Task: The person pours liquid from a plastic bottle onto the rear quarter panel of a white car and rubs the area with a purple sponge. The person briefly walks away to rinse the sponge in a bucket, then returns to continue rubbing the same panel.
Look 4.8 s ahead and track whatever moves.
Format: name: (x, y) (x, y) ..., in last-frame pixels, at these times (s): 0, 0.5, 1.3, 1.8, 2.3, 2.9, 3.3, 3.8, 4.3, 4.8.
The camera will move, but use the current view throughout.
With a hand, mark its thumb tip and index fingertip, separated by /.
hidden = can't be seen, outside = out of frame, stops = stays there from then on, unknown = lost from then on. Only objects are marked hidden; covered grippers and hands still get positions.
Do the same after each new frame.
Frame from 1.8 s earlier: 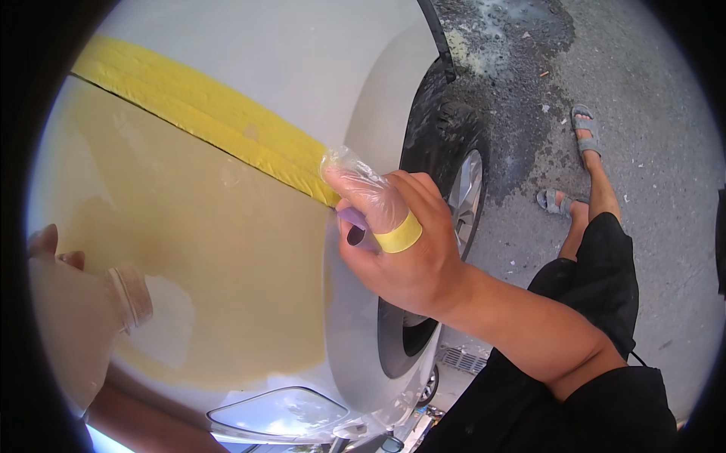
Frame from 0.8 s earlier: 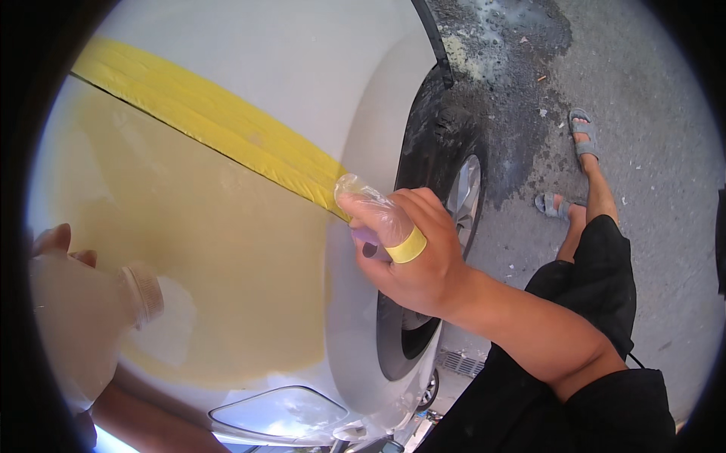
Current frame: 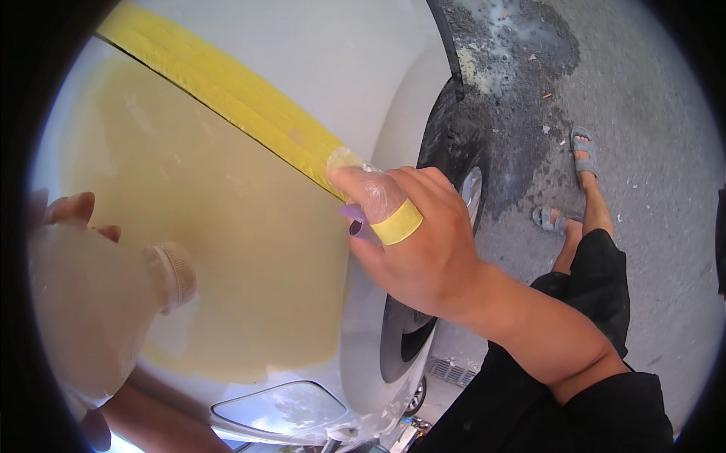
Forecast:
translucent plastic bottle: (93, 304) (92, 301) (94, 301) (89, 291) (75, 270) (53, 246) hidden hidden hidden hidden
purple sanding sponge: (357, 222) (349, 220) (367, 218) (340, 209) (284, 167) (301, 164) (283, 131) (196, 86) (277, 12) (137, 71)
left hand: (82, 248)/(69, 201) (85, 267)/(68, 203) (93, 289)/(71, 197) unknown
right hand: (366, 222)/(337, 170) (361, 215)/(329, 162) (363, 214)/(343, 170) (344, 205)/(319, 156) (317, 175)/(272, 121) (302, 164)/(274, 109) (289, 131)/(257, 78) (209, 86)/(175, 44) (163, 68)/(138, 39) (134, 72)/(142, 34)

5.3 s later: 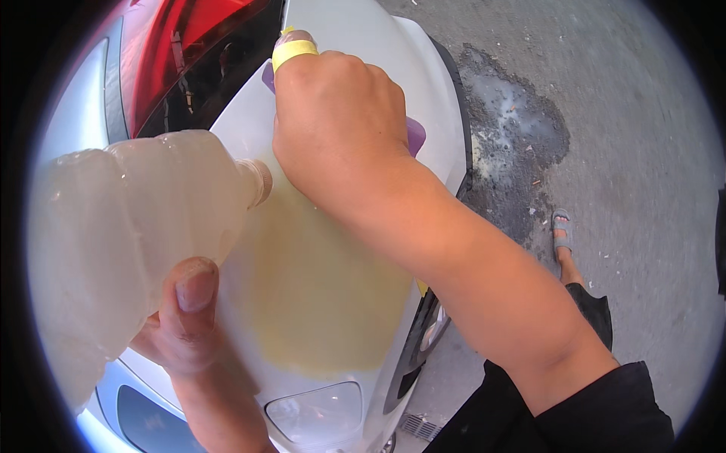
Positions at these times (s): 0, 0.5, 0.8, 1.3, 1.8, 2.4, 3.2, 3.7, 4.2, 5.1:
translucent plastic bottle: (136, 232) (162, 165) (161, 168) (413, 381) (462, 371) (476, 378) (473, 390) (472, 385) (483, 369) (485, 372)
purple sanding sponge: (413, 136) (410, 264) (432, 289) (475, 386) (494, 351) (511, 365) (500, 377) (493, 376) (509, 364) (510, 367)
left hand: (187, 261)/(112, 165) (112, 218)/(108, 179) (136, 220)/(120, 149) (371, 328)/(407, 309) (335, 235)/(313, 154) (392, 323)/(389, 277) (393, 305)/(388, 261) (387, 288)/(376, 247) (396, 277)/(373, 234) (398, 278)/(379, 237)
right hand: (306, 116)/(303, 78) (403, 260)/(406, 223) (428, 290)/(430, 253) (461, 353)/(446, 314) (487, 386)/(463, 312) (502, 386)/(471, 333) (492, 402)/(469, 349) (488, 397)/(468, 348) (499, 385)/(483, 330) (502, 388)/(485, 338)

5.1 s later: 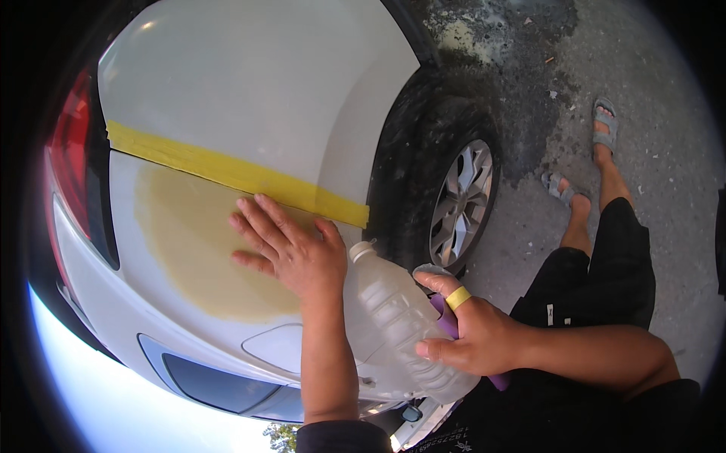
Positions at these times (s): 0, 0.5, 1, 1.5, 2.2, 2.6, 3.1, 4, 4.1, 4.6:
translucent plastic bottle: (408, 324) (399, 334) (401, 328) (393, 334) (390, 354) (384, 383) (357, 393) (379, 385) (367, 389) (190, 370)
purple sanding sponge: (448, 320) (439, 329) (438, 325) (430, 333) (426, 352) (417, 376) (391, 391) (401, 395) (388, 410) (366, 359)
left hand: (313, 219)/(259, 195) (333, 264)/(324, 229) (343, 255)/(329, 218) (334, 275)/(320, 233) (340, 302)/(322, 270) (347, 293)/(314, 259) (239, 264)/(177, 260) (379, 355)/(366, 380) (362, 357)/(340, 375) (213, 375)/(186, 354)
right hand: (421, 350)/(425, 278) (415, 356)/(415, 286) (411, 349)/(413, 277) (404, 361)/(406, 291) (402, 375)/(402, 310) (394, 398)/(392, 340) (365, 411)/(366, 349) (386, 404)/(376, 349) (365, 412)/(357, 358) (333, 351)/(310, 302)

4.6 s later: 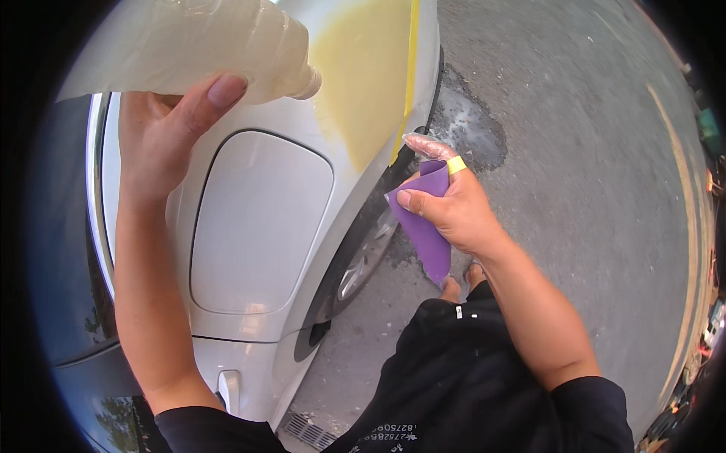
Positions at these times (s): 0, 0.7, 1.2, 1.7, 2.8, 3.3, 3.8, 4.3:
translucent plastic bottle: (193, 43) (273, 84) (283, 86) (280, 89) (265, 88) (249, 71) (352, 286) (407, 282)
purple sanding sponge: (427, 224) (373, 173) (368, 168) (369, 171) (366, 202) (400, 239) (423, 299) (464, 309)
left hand: (241, 78)/(228, 31) (201, 92)/(190, 59) (193, 90)/(183, 62) (194, 87)/(186, 63) (213, 82)/(207, 66) (237, 94)/(229, 67) (324, 240)/(350, 208) (315, 228)/(303, 171)
right hand: (401, 199)/(409, 146) (346, 170)/(358, 121) (342, 176)/(352, 122) (340, 176)/(355, 121) (345, 198)/(362, 148) (379, 223)/(391, 177) (399, 254)/(380, 232) (424, 285)/(412, 232)

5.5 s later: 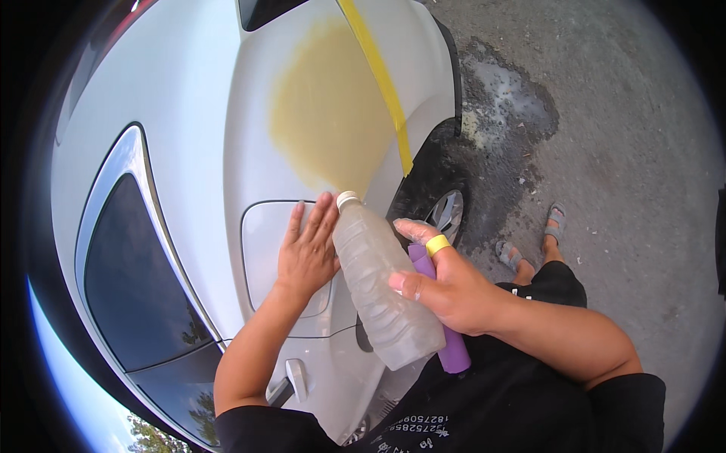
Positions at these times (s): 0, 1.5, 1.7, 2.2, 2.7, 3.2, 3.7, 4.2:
translucent plastic bottle: (383, 283) (326, 190) (328, 211) (411, 158) (324, 263) (355, 176) (345, 246) (396, 178)
purple sanding sponge: (440, 311) (413, 211) (427, 260) (497, 195) (424, 293) (411, 151) (423, 260) (459, 165)
left hand: (342, 246)/(339, 205) (295, 115)/(255, 81) (278, 188)/(251, 156) (341, 49)/(309, 15) (275, 260)/(236, 237) (330, 85)/(290, 52) (308, 241)/(264, 212) (347, 63)/(309, 32)
right hand: (392, 279)/(401, 230) (338, 174)/(351, 124) (333, 181)/(343, 152) (429, 131)/(418, 113) (315, 241)/(327, 203) (356, 142)/(363, 114) (345, 230)/(350, 194) (409, 159)/(402, 120)

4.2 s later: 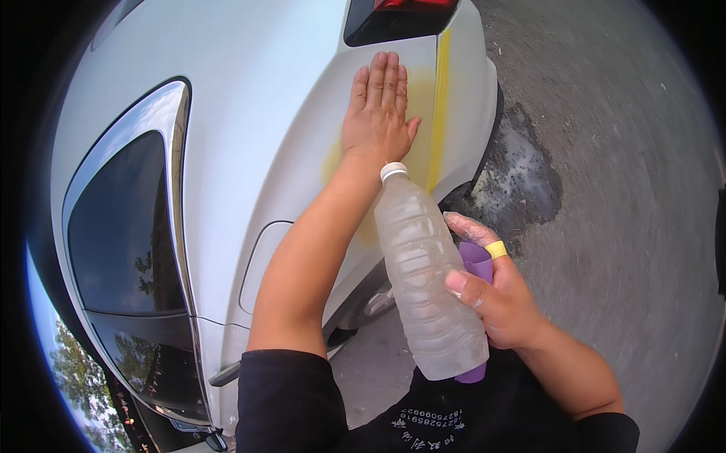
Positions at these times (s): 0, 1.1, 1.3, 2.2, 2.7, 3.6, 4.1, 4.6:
translucent plastic bottle: (429, 276) (442, 253) (419, 266) (456, 229) (463, 216) (453, 223) (442, 286) (441, 294)
purple sanding sponge: (476, 289) (492, 264) (470, 294) (501, 272) (502, 260) (492, 267) (480, 329) (481, 340)
left hand: (416, 115)/(399, 67) (422, 123)/(417, 74) (375, 174)/(363, 128) (418, 156)/(424, 113) (429, 124)/(439, 76) (426, 124)/(431, 77) (409, 205)/(420, 161) (373, 221)/(383, 179)
right hand: (449, 278)/(449, 221) (465, 256)/(463, 202) (438, 266)/(440, 212) (476, 227)/(482, 181) (480, 216)/(483, 174) (467, 225)/(472, 183) (451, 281)/(455, 245) (451, 295)/(457, 249)

